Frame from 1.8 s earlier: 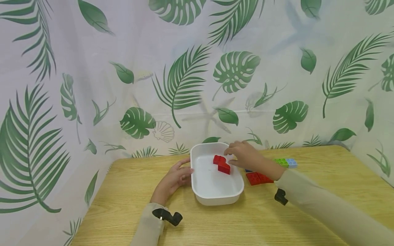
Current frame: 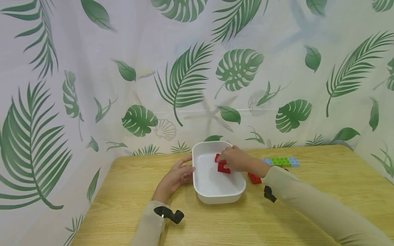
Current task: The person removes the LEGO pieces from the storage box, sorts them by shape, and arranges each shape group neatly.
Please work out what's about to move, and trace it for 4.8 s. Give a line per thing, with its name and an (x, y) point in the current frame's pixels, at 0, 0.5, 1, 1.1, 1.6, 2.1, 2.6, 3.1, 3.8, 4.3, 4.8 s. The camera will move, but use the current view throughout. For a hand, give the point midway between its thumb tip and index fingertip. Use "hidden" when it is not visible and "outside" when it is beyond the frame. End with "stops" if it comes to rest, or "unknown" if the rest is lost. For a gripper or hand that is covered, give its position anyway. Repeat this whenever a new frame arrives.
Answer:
red LEGO brick: (224, 167) (223, 171) (221, 169) (221, 170) (227, 174) (229, 175) (229, 173) (232, 165) (255, 160) (282, 163) (294, 168)
right hand: (225, 162) (222, 164) (223, 169) (224, 170) (229, 173) (230, 173) (230, 172) (233, 165) (255, 160) (279, 163) (290, 167)

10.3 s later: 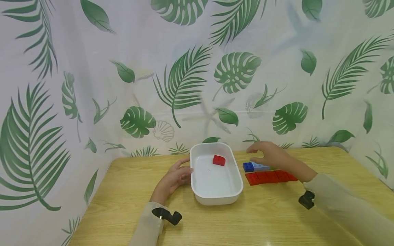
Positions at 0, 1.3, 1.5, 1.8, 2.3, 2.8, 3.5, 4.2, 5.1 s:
right hand: (251, 155) (219, 158) (219, 157) (220, 157) (220, 158) stops

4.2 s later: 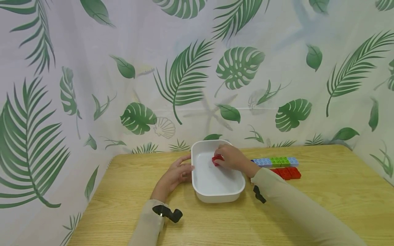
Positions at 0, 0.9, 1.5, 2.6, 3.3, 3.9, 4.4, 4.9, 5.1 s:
red LEGO brick: (217, 160) (217, 160) (217, 160) (216, 159) (228, 153) (258, 152) (282, 158) (302, 164) (306, 167)
right hand: (220, 157) (218, 157) (218, 157) (217, 156) (230, 151) (257, 151) (278, 156) (297, 162) (301, 165)

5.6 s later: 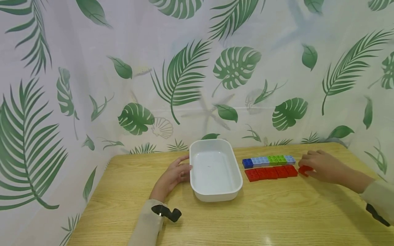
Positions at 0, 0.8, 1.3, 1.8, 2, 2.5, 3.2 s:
right hand: (300, 167) (300, 165) (298, 164) (297, 163) (296, 164) (296, 160) (280, 146)

